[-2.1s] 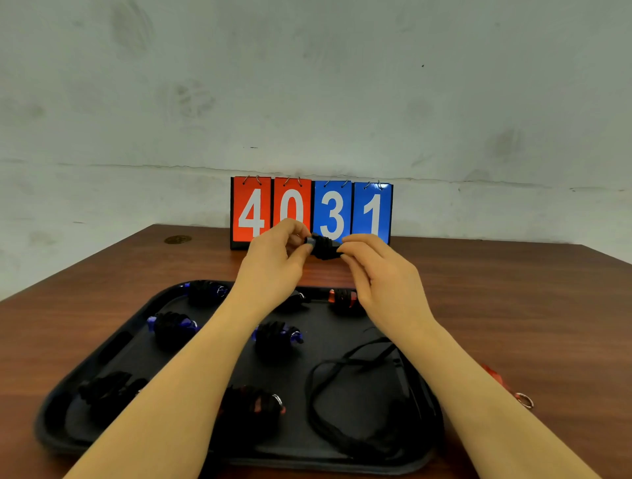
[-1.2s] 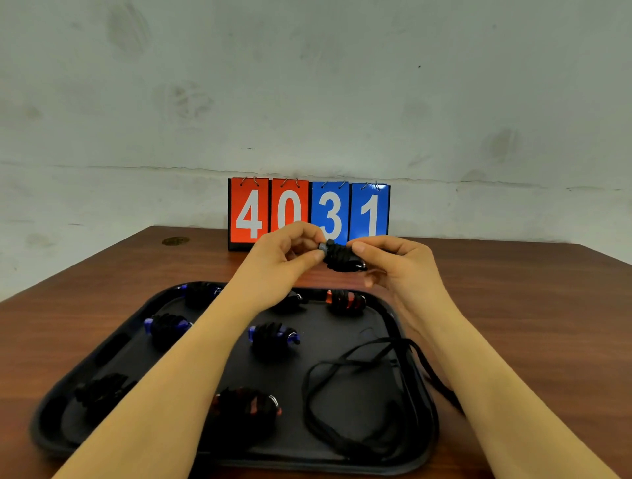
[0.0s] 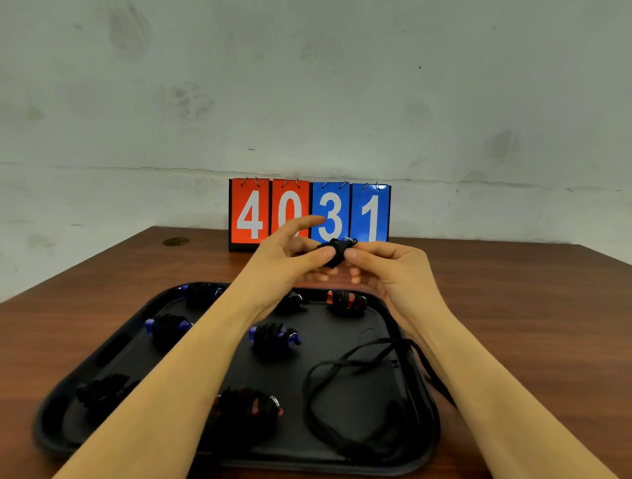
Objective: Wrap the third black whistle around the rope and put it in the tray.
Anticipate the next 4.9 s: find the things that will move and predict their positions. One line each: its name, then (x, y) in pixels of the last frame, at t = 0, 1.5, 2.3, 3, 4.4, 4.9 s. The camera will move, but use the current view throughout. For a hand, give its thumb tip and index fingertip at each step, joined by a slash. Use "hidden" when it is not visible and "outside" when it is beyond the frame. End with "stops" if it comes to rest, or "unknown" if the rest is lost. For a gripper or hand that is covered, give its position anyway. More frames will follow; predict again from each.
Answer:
black whistle with wrapped cord: (336, 251) (333, 255) (333, 262) (324, 264) (321, 262) (329, 263)
left hand: (334, 252)/(331, 220) (335, 255)/(349, 242) (334, 254)/(339, 253) (340, 267)/(334, 256) (333, 266)/(330, 250) (340, 269)/(337, 254)
right hand: (345, 256)/(344, 250) (346, 255)/(348, 252) (343, 260)/(345, 260) (341, 265)/(339, 263) (338, 262)/(340, 269) (343, 266)/(350, 271)

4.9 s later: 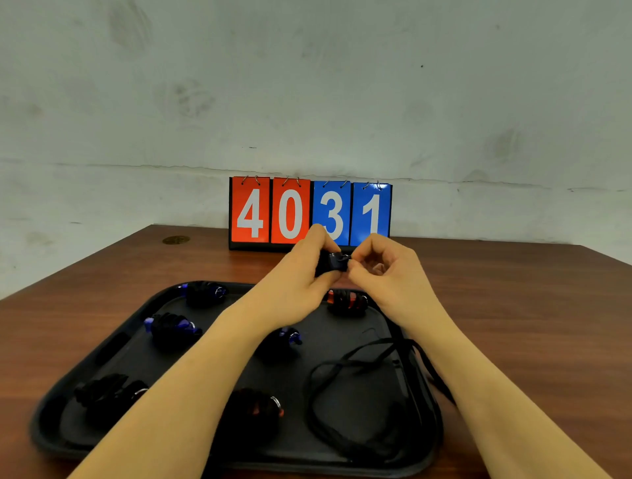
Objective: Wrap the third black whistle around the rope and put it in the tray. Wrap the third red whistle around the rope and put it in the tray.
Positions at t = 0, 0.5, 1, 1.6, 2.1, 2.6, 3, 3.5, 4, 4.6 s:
black whistle with wrapped cord: (331, 262) (328, 254) (332, 258) (326, 257) (324, 264) (342, 311) (357, 340) (372, 358) (358, 347) (358, 347)
red whistle with black cord: hidden hidden hidden hidden (494, 379) (494, 379) (494, 379) (494, 379) (490, 388) (485, 401)
left hand: (341, 269)/(339, 253) (343, 256)/(335, 245) (347, 263)/(339, 248) (335, 263)/(338, 246) (334, 269)/(333, 248) (343, 318)/(351, 296) (353, 345)/(359, 314) (364, 334)/(375, 308) (410, 374)/(400, 345) (417, 355)/(418, 345)
right hand: (345, 265)/(352, 270) (350, 251)/(344, 252) (356, 256)/(352, 258) (346, 259)/(346, 253) (344, 263)/(347, 266) (362, 315)/(364, 317) (375, 351)/(370, 324) (396, 341)/(384, 343) (438, 367)/(428, 346) (462, 309)/(445, 311)

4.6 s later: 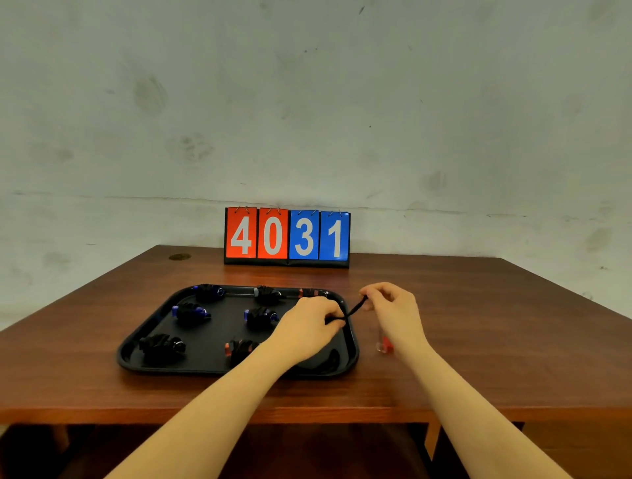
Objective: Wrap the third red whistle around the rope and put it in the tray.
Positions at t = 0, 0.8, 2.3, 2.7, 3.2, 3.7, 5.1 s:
red whistle with black cord: (386, 344) (364, 340) (296, 278) (299, 262) (295, 251) (293, 261) (304, 279)
left hand: (344, 315)/(347, 311) (357, 301)/(359, 301) (311, 274)/(308, 279) (299, 262)/(306, 240) (287, 247)/(291, 235) (282, 261)/(288, 252) (296, 275)/(299, 266)
right hand: (370, 289)/(361, 290) (366, 279)/(352, 265) (334, 256)/(329, 261) (339, 249)/(335, 251) (336, 243)/(333, 241) (343, 251)/(336, 237) (302, 265)/(296, 259)

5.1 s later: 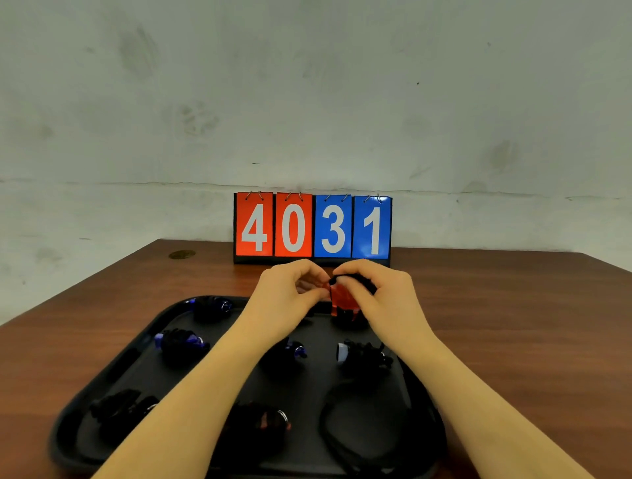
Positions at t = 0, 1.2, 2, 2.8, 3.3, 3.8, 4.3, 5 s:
red whistle with black cord: (343, 295) (336, 258) (344, 293) (343, 264) (328, 262) (334, 277) (350, 288) (343, 264)
left hand: (331, 289)/(335, 277) (316, 261)/(313, 250) (328, 284)/(332, 275) (322, 264)/(323, 252) (307, 259)/(306, 249) (317, 270)/(318, 260) (331, 281)/(334, 271) (321, 266)/(322, 255)
right hand: (339, 276)/(331, 267) (326, 283)/(321, 285) (348, 272)/(341, 270) (338, 276)/(331, 271) (327, 284)/(321, 275) (343, 269)/(338, 267) (356, 263)/(351, 261) (338, 272)/(334, 293)

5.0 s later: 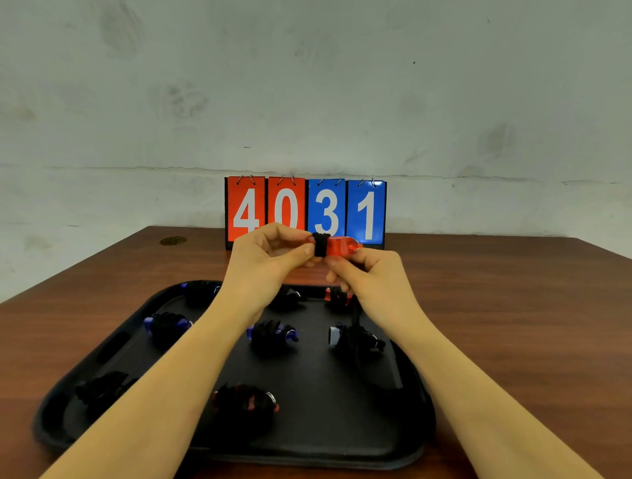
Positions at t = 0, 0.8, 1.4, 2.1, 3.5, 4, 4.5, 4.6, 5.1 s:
red whistle with black cord: (334, 246) (312, 250) (332, 259) (327, 237) (329, 256) (339, 256) (321, 236) (324, 239) (325, 250)
left hand: (311, 249)/(312, 236) (298, 245)/(298, 237) (312, 254)/(315, 244) (304, 245)/(305, 234) (310, 251)/(310, 241) (317, 256)/(318, 244) (301, 240)/(309, 207) (303, 241)/(318, 219) (324, 258)/(320, 239)
right hand: (329, 254)/(325, 275) (328, 255)/(324, 251) (341, 248)/(336, 243) (325, 256)/(319, 263) (341, 246)/(331, 239) (348, 241)/(349, 236) (334, 250)/(331, 241) (335, 247)/(332, 242) (335, 253)/(331, 252)

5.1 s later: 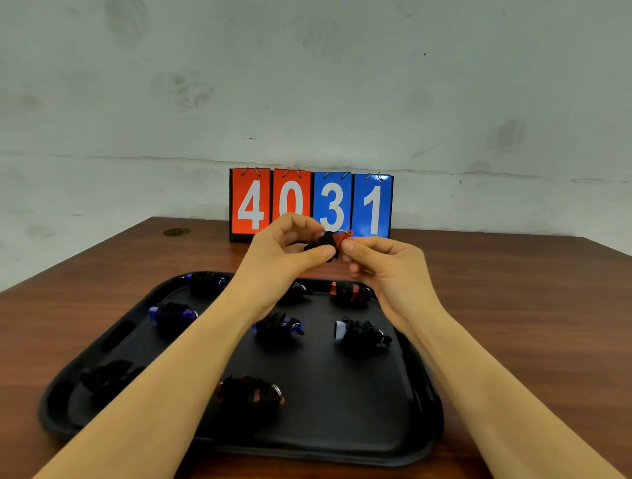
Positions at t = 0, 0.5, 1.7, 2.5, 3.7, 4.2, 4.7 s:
red whistle with black cord: (333, 243) (325, 250) (318, 255) (314, 254) (315, 265) stops
left hand: (332, 251)/(328, 231) (340, 260)/(334, 240) (335, 262)/(326, 240) (325, 251)/(321, 246) (329, 261)/(331, 260) (337, 268)/(339, 263) (333, 266)/(334, 261)
right hand: (343, 246)/(340, 245) (341, 251)/(338, 247) (336, 258)/(333, 253) (333, 258)/(332, 252) (331, 271)/(329, 265) (336, 276)/(338, 270) (334, 274)/(330, 270)

